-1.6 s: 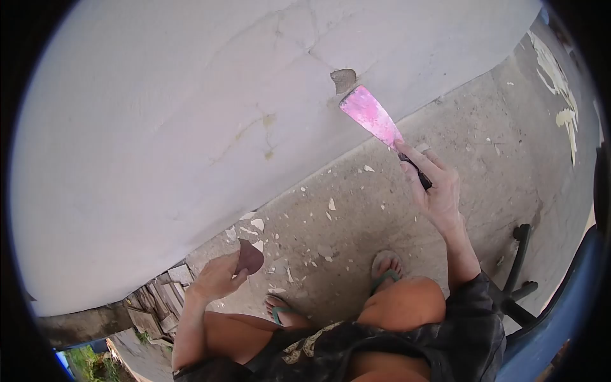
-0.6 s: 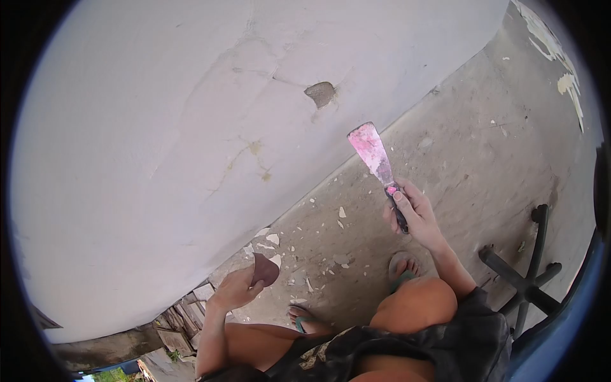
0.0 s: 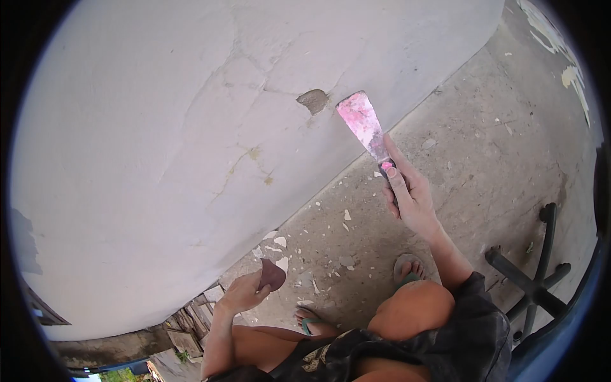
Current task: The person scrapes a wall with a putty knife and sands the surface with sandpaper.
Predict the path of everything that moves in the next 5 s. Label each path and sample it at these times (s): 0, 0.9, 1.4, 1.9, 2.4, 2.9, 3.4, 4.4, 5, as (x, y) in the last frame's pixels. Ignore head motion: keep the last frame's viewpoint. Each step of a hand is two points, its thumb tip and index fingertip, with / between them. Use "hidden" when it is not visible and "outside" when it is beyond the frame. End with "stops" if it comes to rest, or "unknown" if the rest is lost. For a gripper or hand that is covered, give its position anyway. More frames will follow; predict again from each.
pink putty knife with black handle: (375, 145) (368, 137) (366, 132) (363, 133) (361, 133) (357, 146) (353, 141) (354, 142) (356, 137)
right hand: (391, 169)/(385, 140) (383, 166)/(381, 135) (379, 169)/(384, 134) (375, 170)/(376, 135) (372, 169)/(374, 136) (366, 182)/(367, 149) (364, 174)/(366, 143) stops

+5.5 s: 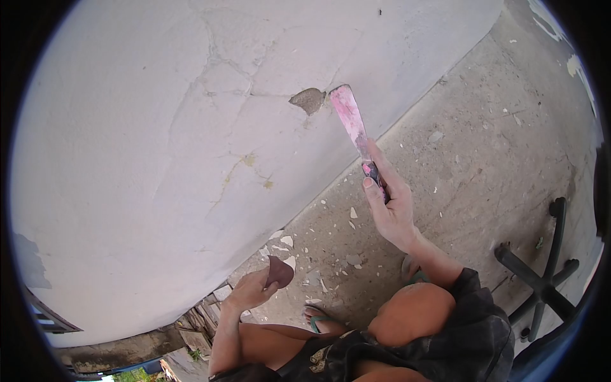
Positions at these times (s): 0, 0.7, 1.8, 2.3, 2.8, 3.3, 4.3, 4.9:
pink putty knife with black handle: (359, 139) (358, 145) (376, 140) (376, 130) (378, 131) (361, 128) (345, 138) (372, 145)
left hand: (277, 286)/(268, 277) (278, 287)/(272, 274) (274, 290)/(270, 278) (270, 290)/(264, 281) (269, 290)/(266, 276) (270, 288)/(267, 275) (272, 289)/(268, 274) (271, 282)/(259, 257)
right hand: (371, 183)/(371, 144) (371, 188)/(368, 152) (403, 169)/(389, 144) (406, 156)/(387, 132) (405, 155)/(388, 131) (388, 162)/(371, 134) (374, 164)/(360, 137) (394, 169)/(383, 142)

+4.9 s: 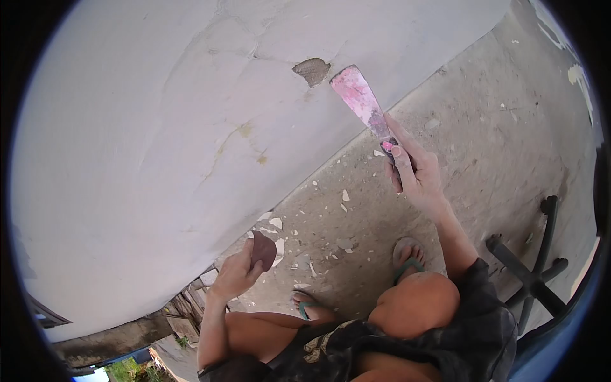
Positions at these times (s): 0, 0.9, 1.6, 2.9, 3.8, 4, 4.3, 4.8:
pink putty knife with black handle: (376, 121) (370, 109) (402, 215) (410, 207) stops
maroon sandpaper sheet with pale backing: (263, 251) (267, 252) (290, 239) (324, 99) (345, 76) (386, 39) (383, 39) (378, 38)
left hand: (261, 265)/(249, 239) (263, 266)/(253, 240) (279, 251)/(288, 232) (149, 213)/(120, 208) stops
right hand: (398, 148)/(387, 119) (387, 138)/(382, 109) (408, 231)/(404, 219) (337, 83)/(318, 72) (350, 66)/(340, 49) (370, 46)/(368, 23) (366, 45)/(363, 21) (362, 58)/(356, 35)

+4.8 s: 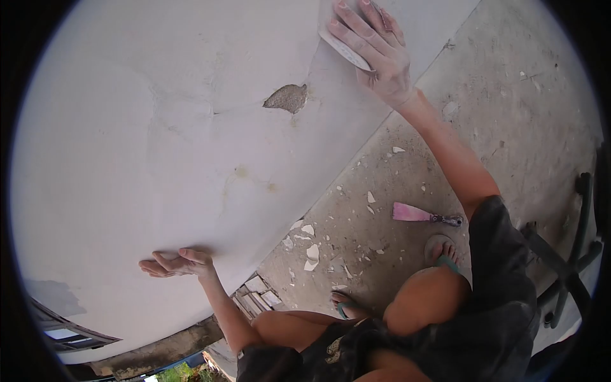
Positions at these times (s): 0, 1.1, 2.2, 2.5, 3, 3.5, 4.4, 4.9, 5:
maroon sandpaper sheet with pale backing: (352, 36) (300, 105) (240, 120) (305, 19) (189, 157) (234, 161) (218, 121) (224, 49) (218, 97)
right hand: (344, 63)/(323, 44) (316, 84)/(288, 76) (259, 119)/(224, 110) (293, 42)/(289, 7) (224, 146)/(197, 135) (254, 156)/(224, 152) (236, 137)/(207, 124) (209, 99)/(192, 52) (219, 143)/(200, 102)

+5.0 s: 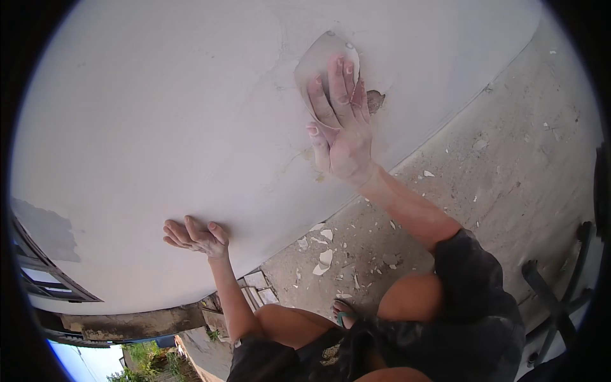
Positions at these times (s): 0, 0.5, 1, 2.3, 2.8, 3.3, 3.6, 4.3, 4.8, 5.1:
maroon sandpaper sheet with pale backing: (327, 78) (302, 136) (391, 33) (267, 138) (271, 123) (304, 25) (330, 67) (381, 93) (356, 45) (332, 114)
right hand: (312, 118)/(311, 76) (308, 157)/(296, 131) (337, 96)/(329, 61) (293, 147)/(276, 135) (335, 50)/(333, 16) (313, 77)/(300, 37) (333, 106)/(320, 73) (367, 109)/(364, 83) (342, 79)/(337, 44) (340, 112)/(323, 97)

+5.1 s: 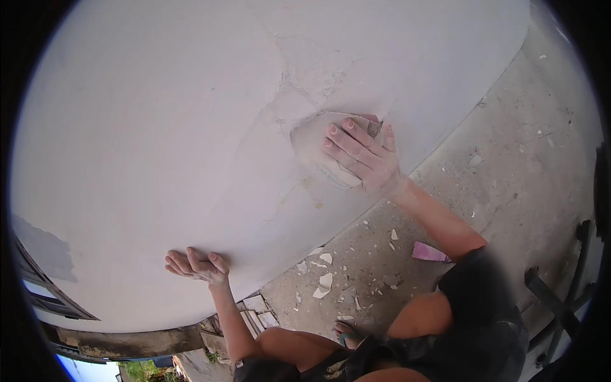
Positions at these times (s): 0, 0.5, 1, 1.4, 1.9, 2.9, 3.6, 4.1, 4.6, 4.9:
maroon sandpaper sheet with pale backing: (332, 146) (335, 37) (363, 27) (357, 262) (402, 255) (223, 151) (308, 153) (335, 163) (332, 163) (288, 147)
left hand: (208, 254)/(186, 246) (209, 252)/(186, 245) (210, 254)/(186, 247) (250, 263)/(226, 248) (388, 275)/(388, 268) (274, 151)/(229, 117) (346, 156)/(319, 126) (356, 174)/(355, 143) (359, 172)/(350, 141) (328, 154)/(304, 119)
right hand: (339, 143)/(322, 129) (332, 80)/(327, 44) (341, 51)/(339, 11) (365, 270)/(359, 257) (410, 244)/(396, 243) (424, 239)/(418, 246) (438, 223)/(430, 230) (430, 226)/(421, 234) stops

